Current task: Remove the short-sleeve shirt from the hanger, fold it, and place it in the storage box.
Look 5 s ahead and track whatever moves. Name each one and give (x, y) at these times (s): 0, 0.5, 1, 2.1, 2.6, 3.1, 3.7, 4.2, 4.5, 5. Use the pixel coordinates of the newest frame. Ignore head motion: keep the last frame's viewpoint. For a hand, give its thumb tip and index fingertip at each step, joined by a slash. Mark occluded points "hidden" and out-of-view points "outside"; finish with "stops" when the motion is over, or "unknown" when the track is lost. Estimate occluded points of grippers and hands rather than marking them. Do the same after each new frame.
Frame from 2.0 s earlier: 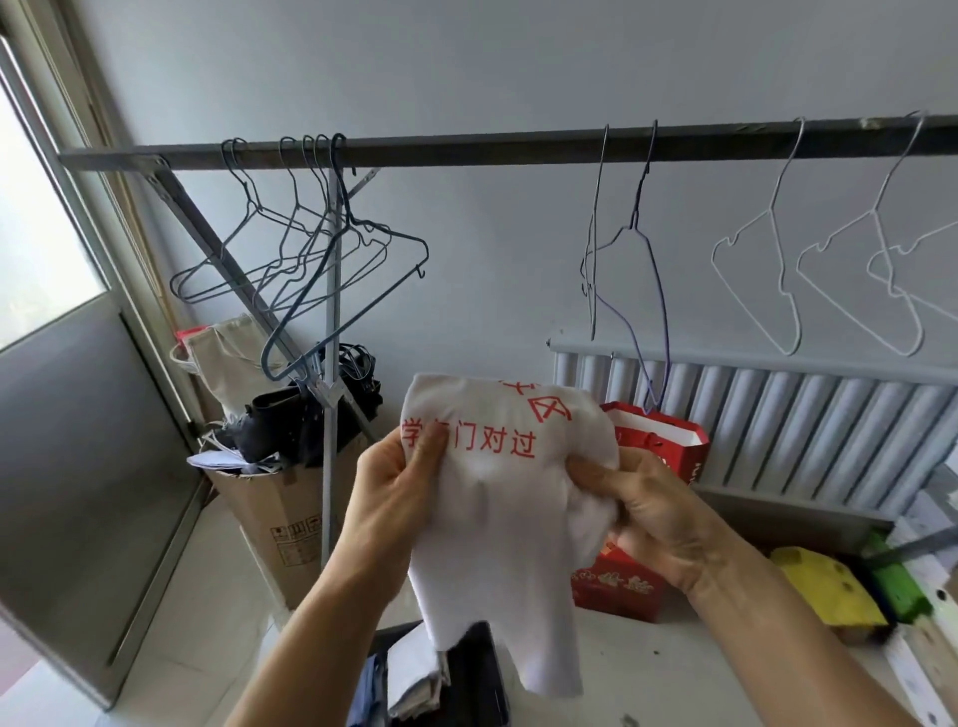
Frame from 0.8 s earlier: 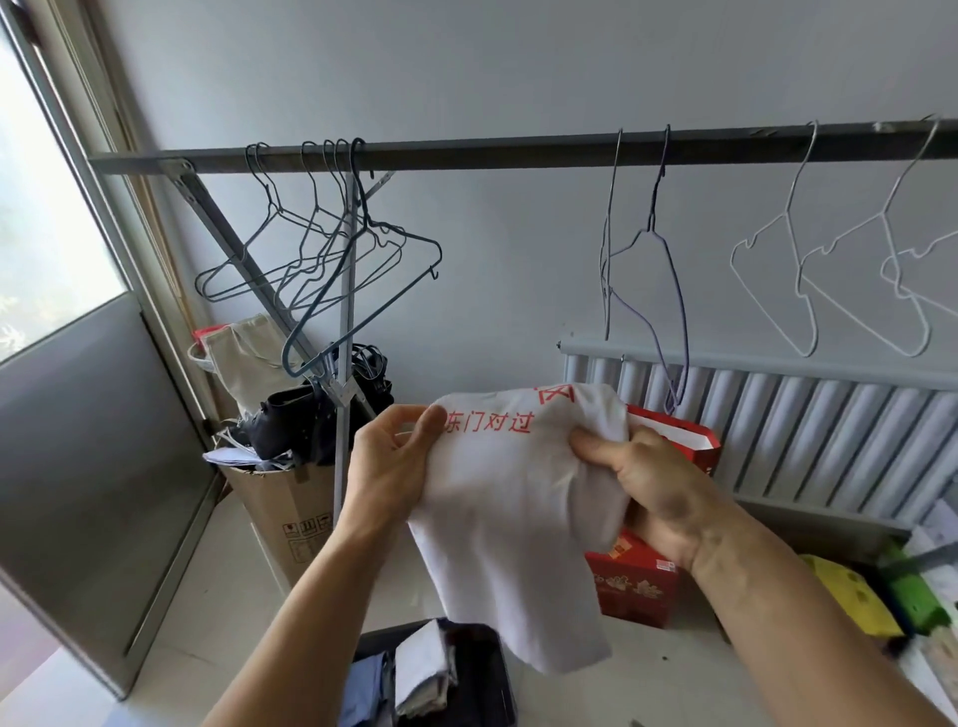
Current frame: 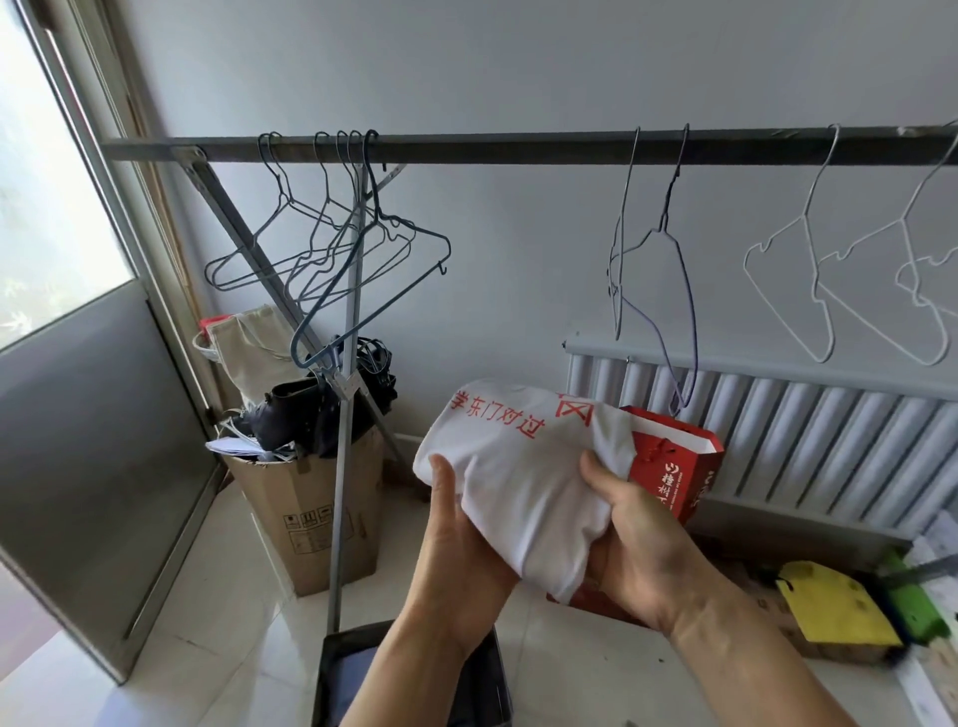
white T-shirt with red Chinese characters: (524, 472) (514, 482) (524, 576) (492, 551) (379, 511) (356, 502) (434, 600) (410, 675) (367, 656) (359, 668)
left hand: (440, 457)/(524, 462) (472, 453)/(483, 446) (536, 495)/(549, 416) (392, 500)/(427, 516) (353, 518)/(363, 516) (365, 539)/(361, 537) (417, 603)/(433, 614) (391, 687)/(386, 693) (351, 689)/(352, 675) (360, 702)/(344, 687)
right hand: (572, 449)/(541, 454) (564, 516)/(550, 478) (522, 461)/(518, 405) (549, 442)/(534, 469) (455, 446)/(417, 485) (405, 488)/(391, 513) (453, 622)/(451, 609) (438, 672)/(436, 669) (390, 667)/(398, 640) (379, 683)/(375, 669)

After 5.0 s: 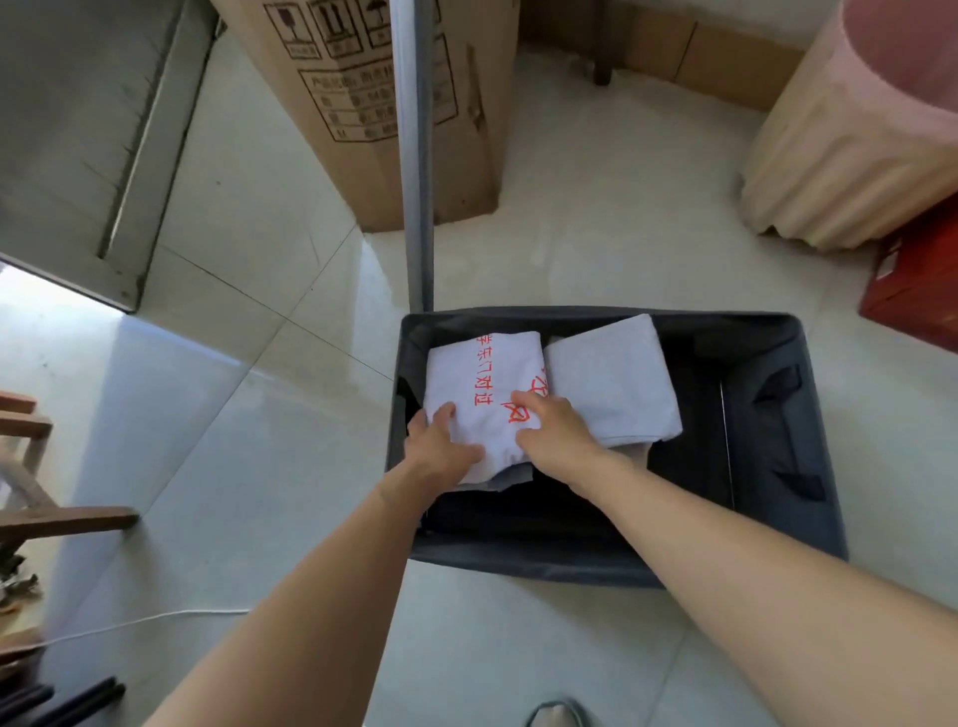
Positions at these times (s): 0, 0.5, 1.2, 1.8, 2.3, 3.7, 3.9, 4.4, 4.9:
white T-shirt with red Chinese characters: (482, 402) (505, 439) (505, 439) (505, 439) (505, 439) hidden hidden hidden hidden
left hand: (481, 445)/(449, 405) (537, 480)/(528, 464) unknown
right hand: (524, 430)/(511, 395) (610, 490)/(577, 470) unknown

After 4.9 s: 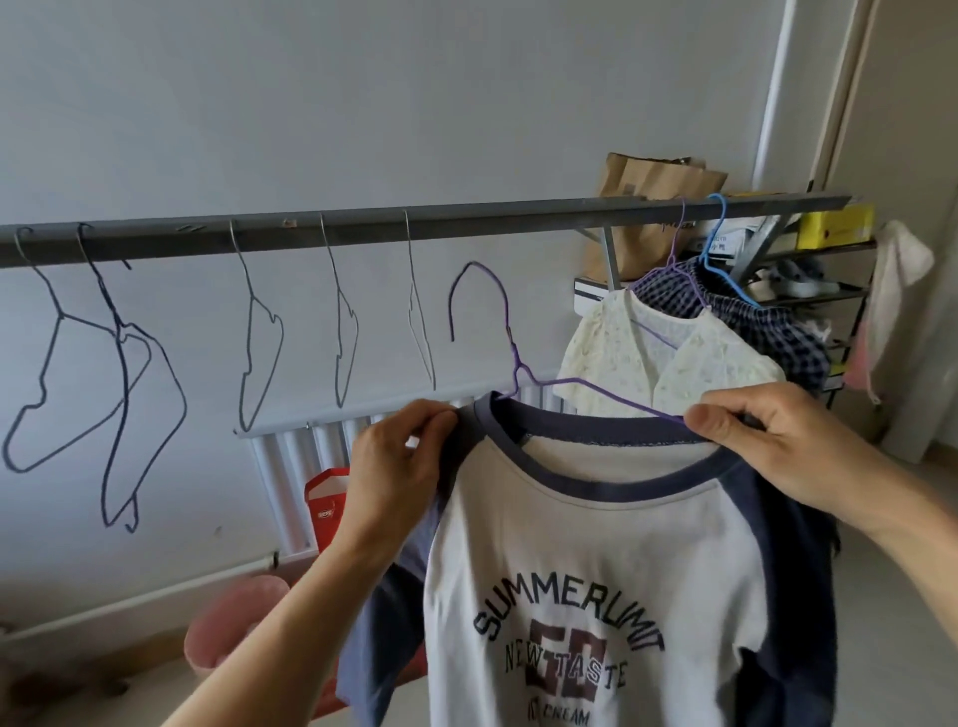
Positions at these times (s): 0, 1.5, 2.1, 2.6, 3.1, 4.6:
gray raglan shirt with navy sleeves: (584, 600) (406, 625) (449, 568) (430, 482) (366, 520) hidden
purple wire hanger: (551, 385) (450, 450) (591, 404) (526, 285) (491, 336) (433, 372)
left hand: (444, 416)/(462, 425) (372, 438)/(389, 462) (374, 419)/(390, 445) (373, 392)/(388, 419) (312, 391)/(327, 423) outside
right hand: (688, 403)/(695, 453) (508, 435)/(498, 432) (641, 313)/(663, 344) (571, 257)/(570, 255) (529, 331)/(525, 339) outside

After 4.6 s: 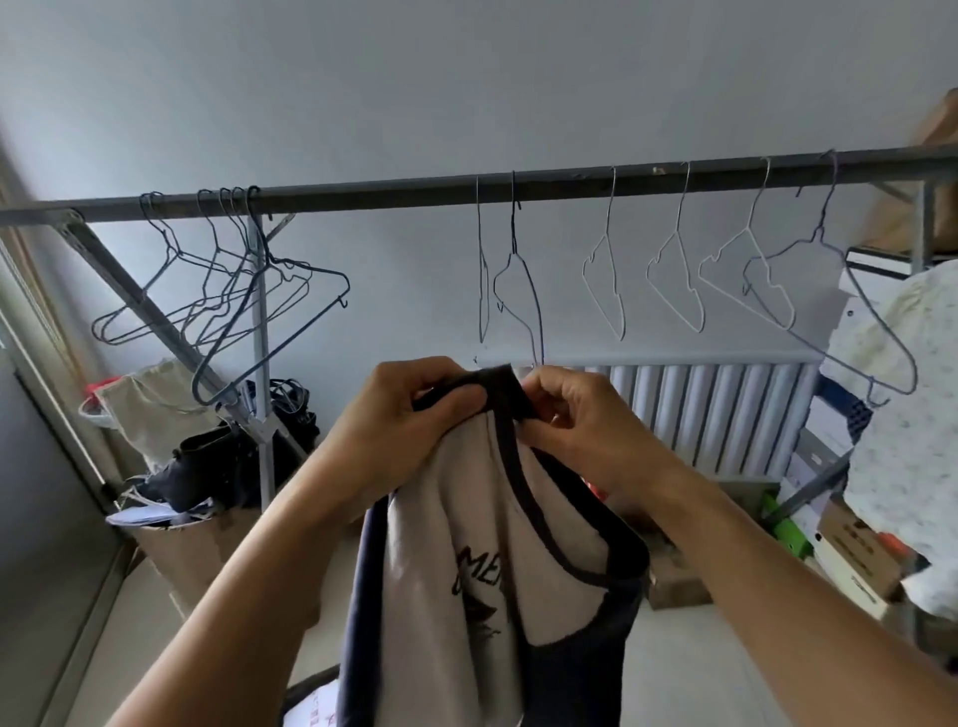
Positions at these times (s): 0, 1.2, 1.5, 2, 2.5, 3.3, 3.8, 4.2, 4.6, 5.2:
gray raglan shirt with navy sleeves: (486, 570) (557, 580) (544, 579) (564, 574) (579, 603) (559, 545) (534, 533) (601, 480) (558, 504) (546, 506)
left hand: (480, 387)/(483, 408) (413, 413)/(393, 437) (430, 406)/(411, 424) (438, 409)/(433, 436) (534, 403)/(546, 428) (592, 377)/(520, 396) (571, 325)/(516, 344) (564, 332)/(515, 359) (642, 259)/(572, 324) (577, 244)/(539, 308)
right hand: (506, 421)/(504, 410) (649, 419)/(638, 413) (680, 350)/(686, 396) (613, 377)/(627, 415) (551, 406)/(550, 427) (578, 383)/(568, 385) (597, 445)/(572, 449) (634, 348)/(654, 397) (606, 348)/(589, 395) (541, 484)/(545, 432)

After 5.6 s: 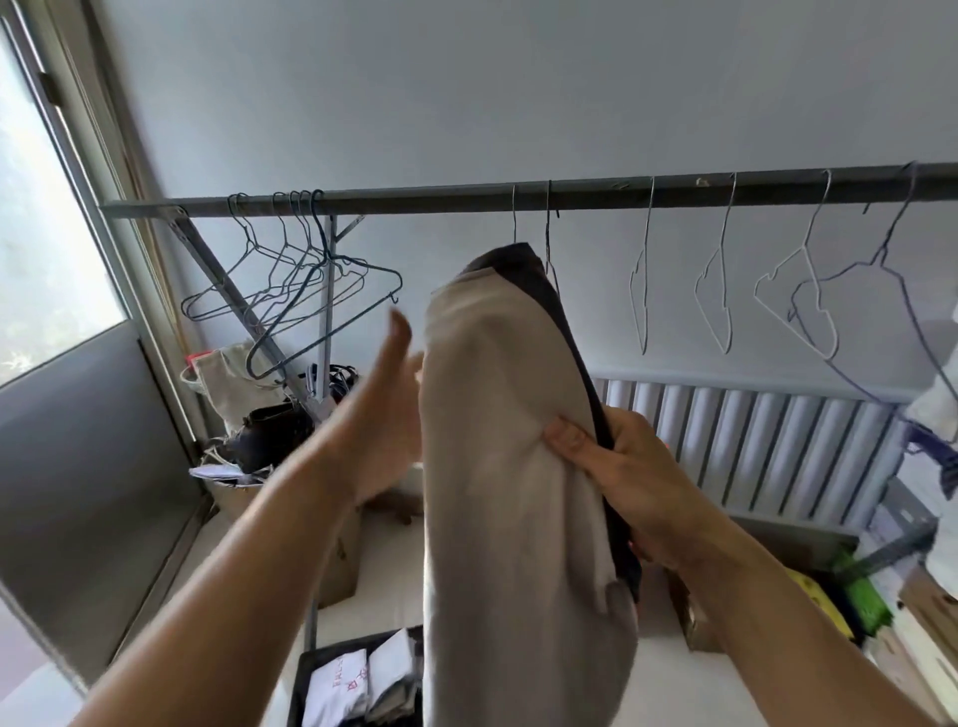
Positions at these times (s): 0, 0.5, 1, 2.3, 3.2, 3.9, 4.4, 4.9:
gray raglan shirt with navy sleeves: (521, 510) (524, 560) (506, 583) (497, 547) (504, 489) (493, 546) (528, 551) (448, 577)
left hand: (412, 301)/(489, 348) (461, 462)/(418, 394) (473, 510)/(470, 448) (446, 447)/(460, 485) (473, 501)/(524, 534) (449, 520)/(457, 525) (530, 593)/(503, 557) (428, 565)/(414, 567)
right hand: (544, 418)/(534, 421) (555, 418)/(547, 384) (532, 494)/(523, 458) (549, 491)/(533, 470) (549, 476)/(530, 474) (544, 551)/(544, 523) (583, 503)/(573, 517) (490, 548)/(489, 519)

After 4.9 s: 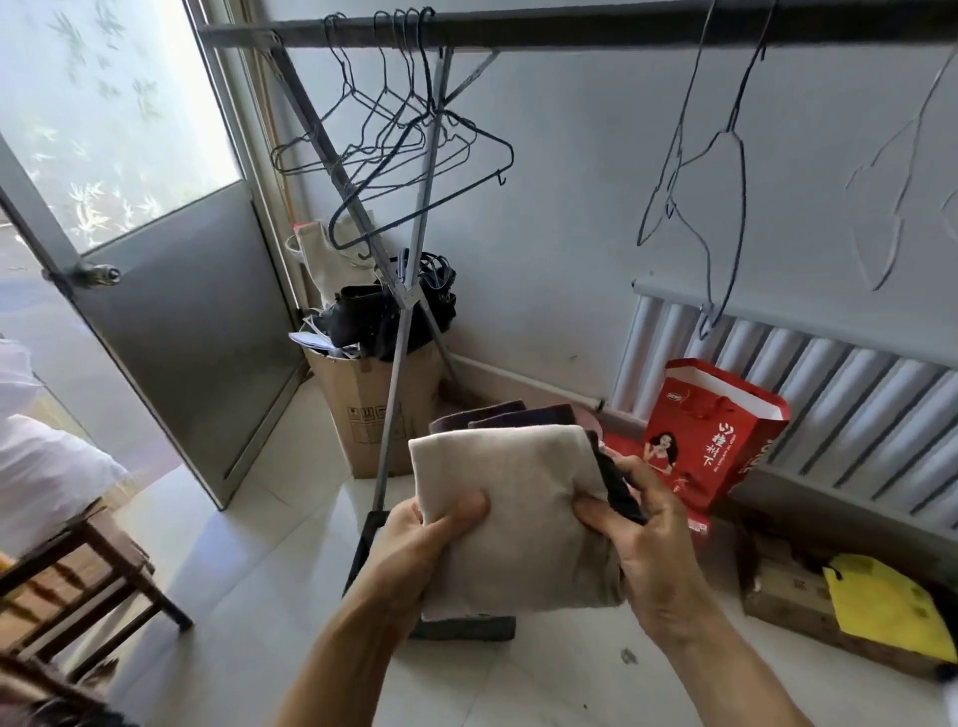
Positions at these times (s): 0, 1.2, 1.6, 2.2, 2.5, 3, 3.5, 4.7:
gray raglan shirt with navy sleeves: (519, 517) (400, 521) (417, 531) (435, 541) (432, 533) (410, 502) (410, 502) hidden
left hand: (499, 502)/(481, 491) (382, 524)/(374, 522) (384, 536)/(392, 532) (415, 556)/(417, 542) (413, 545)/(411, 534) (406, 527)/(409, 525) (399, 470)/(408, 463) (647, 462)/(668, 465)
right hand: (574, 496)/(579, 463) (438, 516)/(439, 524) (446, 540)/(449, 526) (455, 550)/(462, 530) (457, 540)/(465, 523) (437, 515)/(431, 514) (435, 466)/(424, 463) (701, 472)/(679, 460)

